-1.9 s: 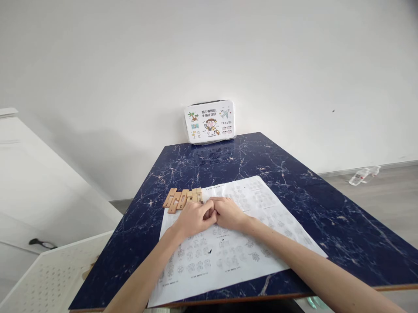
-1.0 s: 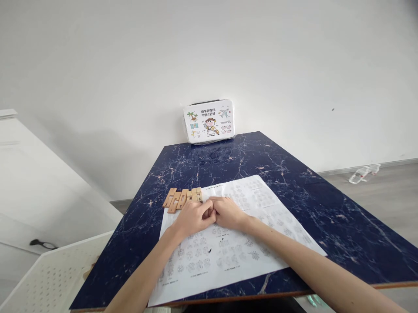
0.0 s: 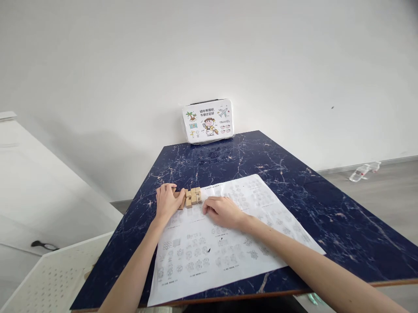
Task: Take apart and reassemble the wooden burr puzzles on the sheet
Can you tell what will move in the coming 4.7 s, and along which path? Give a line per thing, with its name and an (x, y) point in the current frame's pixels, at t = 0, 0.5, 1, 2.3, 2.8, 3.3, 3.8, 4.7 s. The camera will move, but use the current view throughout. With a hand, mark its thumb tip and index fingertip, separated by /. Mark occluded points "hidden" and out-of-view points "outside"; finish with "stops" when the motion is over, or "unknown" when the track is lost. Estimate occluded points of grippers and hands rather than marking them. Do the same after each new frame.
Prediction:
larger reddish wooden burr puzzle: (178, 196) (179, 195) (176, 193) (188, 194) (195, 204) (222, 212) (217, 209) (230, 206)
slotted wooden puzzle bar: hidden hidden hidden (196, 194) (213, 176) (235, 205) (238, 208) (245, 215)
left hand: (182, 190)/(176, 188) (186, 192)/(175, 186) (185, 193)/(171, 193) (195, 182)/(193, 180) (195, 182)/(198, 182) (225, 192)/(225, 188) (217, 187)/(223, 184) (218, 192)/(224, 197)
right hand: (212, 209)/(206, 215) (211, 208)/(205, 215) (211, 209)/(205, 216) (202, 198)/(202, 204) (210, 184)/(215, 195) (234, 213)/(247, 229) (240, 221)/(235, 238) (249, 215)/(251, 235)

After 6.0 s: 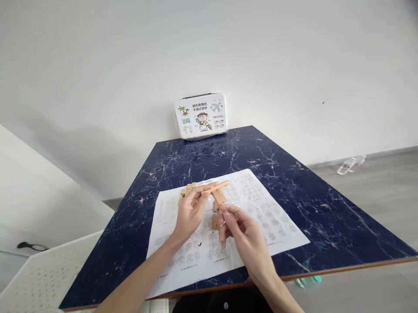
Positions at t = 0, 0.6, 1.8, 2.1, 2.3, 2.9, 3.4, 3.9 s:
larger reddish wooden burr puzzle: (219, 195) (220, 199) (220, 199) (218, 199) (219, 200) (218, 199) (208, 192) (207, 191)
left hand: (211, 193)/(215, 189) (211, 192)/(221, 185) (219, 201)/(226, 207) (219, 201)/(227, 206) (220, 201)/(227, 208) (214, 194)/(231, 201) (200, 183)/(214, 182) (200, 182)/(212, 183)
right hand: (226, 210)/(218, 211) (224, 212)/(230, 208) (221, 208)/(220, 211) (219, 210)/(216, 213) (219, 210)/(215, 212) (218, 210)/(216, 216) (222, 210)/(222, 202) (214, 232)/(213, 206)

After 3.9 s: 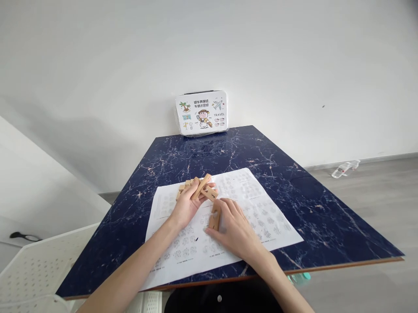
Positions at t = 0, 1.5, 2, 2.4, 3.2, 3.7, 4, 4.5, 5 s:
larger reddish wooden burr puzzle: (206, 188) (216, 197) (217, 200) (214, 199) (231, 186) (237, 172) stops
left hand: (200, 179)/(211, 180) (214, 192)/(215, 193) (212, 191)/(216, 189) (210, 188)/(213, 191) (187, 172)/(192, 173) (203, 193)/(198, 180) (204, 193)/(200, 180) (188, 204)/(184, 179) (185, 202)/(183, 180)
right hand: (210, 228)/(211, 203) (207, 207)/(219, 191) (205, 209)/(218, 191) (203, 209)/(216, 191) (223, 194)/(232, 177) (230, 178)/(240, 167) (229, 179)/(239, 165) (213, 188)/(210, 176) (189, 200)/(188, 185)

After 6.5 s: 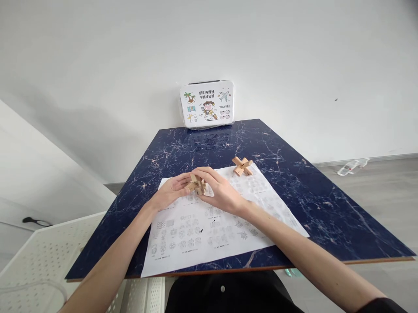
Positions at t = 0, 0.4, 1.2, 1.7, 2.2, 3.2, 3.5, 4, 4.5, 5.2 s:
smaller pale wooden burr puzzle: (197, 184) (196, 189) (188, 175) (187, 176) (193, 184) (194, 179) stops
left hand: (192, 189)/(198, 174) (192, 191)/(200, 178) (183, 170)/(193, 170) (189, 174)/(191, 174) (193, 178)/(194, 177) (192, 178)/(190, 172) (195, 182)/(192, 172) (194, 182)/(194, 167) (201, 191)/(196, 168) (198, 190)/(197, 171)
right hand: (201, 192)/(189, 175) (198, 196)/(184, 179) (199, 186)/(199, 169) (199, 192)/(201, 175) (197, 183)/(207, 183) (203, 183)/(200, 180) (202, 181)/(206, 184) (203, 180)/(207, 182) (203, 181)/(206, 183) (199, 183)/(202, 185)

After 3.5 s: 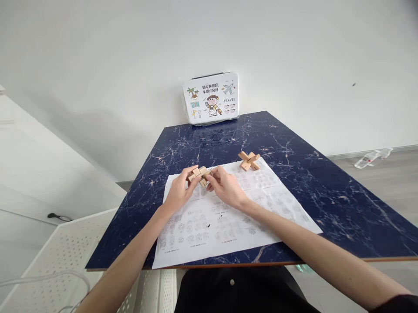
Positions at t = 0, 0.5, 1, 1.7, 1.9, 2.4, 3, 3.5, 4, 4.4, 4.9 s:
smaller pale wooden burr puzzle: (200, 176) (202, 174) (201, 175) (200, 175) (200, 174) (200, 175) (201, 180) (223, 161) (230, 147) stops
left hand: (200, 178)/(197, 168) (199, 177)/(198, 163) (206, 186)/(201, 163) (203, 185)/(202, 167) (204, 185)/(202, 167) (204, 185)/(202, 168) (207, 193)/(205, 170) (196, 174)/(193, 162) (199, 190)/(200, 194) (200, 188)/(200, 192) (201, 187)/(204, 188)
right hand: (207, 176)/(211, 179) (208, 175)/(212, 177) (208, 176)/(211, 178) (204, 178)/(208, 180) (205, 177)/(208, 179) (204, 177)/(210, 180) (206, 172)/(214, 186) (222, 166)/(218, 169) (198, 187)/(202, 191) (199, 184)/(203, 187) (215, 156)/(223, 144)

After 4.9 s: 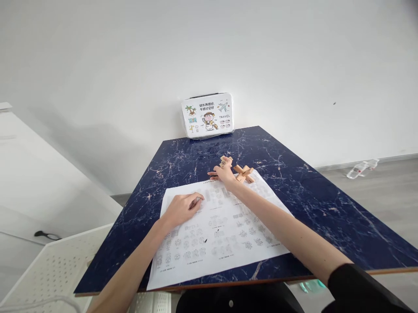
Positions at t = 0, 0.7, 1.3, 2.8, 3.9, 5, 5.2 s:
larger reddish wooden burr puzzle: (244, 175) (244, 175) (244, 175) (244, 175) (244, 175) (245, 182) (241, 183)
smaller pale wooden burr puzzle: (226, 163) (232, 173) (230, 176) stops
left hand: (200, 201)/(203, 201) (200, 202)/(204, 201) (203, 205)/(205, 201) (209, 235)/(209, 225) (208, 236)/(209, 225) (206, 237)/(208, 228) (211, 231)/(209, 214)
right hand: (213, 169)/(220, 158) (216, 185)/(224, 172) (237, 223)/(234, 221) (238, 233)/(233, 234) (238, 233)/(233, 235) (253, 177)/(251, 175) (249, 175)/(249, 175)

